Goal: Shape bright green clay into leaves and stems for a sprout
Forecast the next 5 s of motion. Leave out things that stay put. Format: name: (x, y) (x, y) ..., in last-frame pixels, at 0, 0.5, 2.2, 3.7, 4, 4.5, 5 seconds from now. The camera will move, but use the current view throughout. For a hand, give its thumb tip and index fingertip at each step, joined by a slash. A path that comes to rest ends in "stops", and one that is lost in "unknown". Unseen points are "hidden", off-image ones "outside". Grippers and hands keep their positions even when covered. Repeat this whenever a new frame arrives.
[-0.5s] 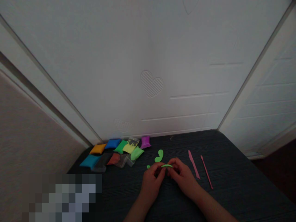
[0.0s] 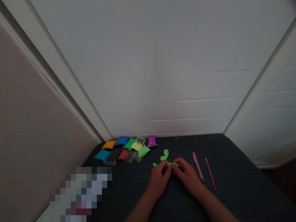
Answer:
flat oval green clay piece: (173, 164) (172, 167) (170, 214) (164, 172) (165, 171) stops
left hand: (172, 167)/(173, 168) (170, 170)/(172, 173) outside/(168, 217) (161, 172)/(161, 172) (162, 172)/(162, 172) (163, 174)/(164, 176) (164, 174)/(165, 174)
right hand: (174, 167)/(173, 167) (172, 169)/(171, 170) (174, 218)/(173, 204) (167, 177)/(165, 168) (168, 176)/(165, 166) (170, 172)/(167, 166) (171, 171)/(168, 166)

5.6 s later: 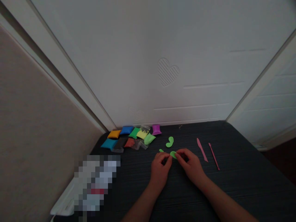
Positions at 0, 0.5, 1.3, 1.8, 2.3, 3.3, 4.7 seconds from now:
right hand: (177, 155)/(175, 154) (177, 159)/(175, 156) (177, 158)/(175, 156) (177, 158)/(175, 157) (173, 158)/(172, 160) (174, 155)/(172, 158) (179, 153)/(177, 156)

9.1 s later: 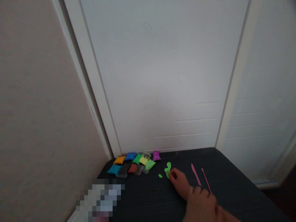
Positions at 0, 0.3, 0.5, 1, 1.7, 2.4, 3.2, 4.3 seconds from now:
left hand: (229, 219)/(222, 210) outside/(225, 221) outside (196, 198)/(198, 200) (168, 172)/(169, 172) (167, 173)/(169, 173) (168, 173)/(169, 174) (169, 175)/(169, 178)

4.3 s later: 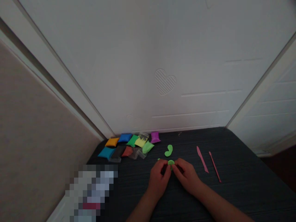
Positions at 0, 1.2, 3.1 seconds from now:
flat oval green clay piece: (171, 163) (171, 162) (172, 151)
left hand: (170, 166)/(170, 168) (168, 167)/(169, 170) (171, 151)/(173, 149)
right hand: (174, 166)/(174, 171) (173, 163)/(173, 169) (175, 149)/(173, 150)

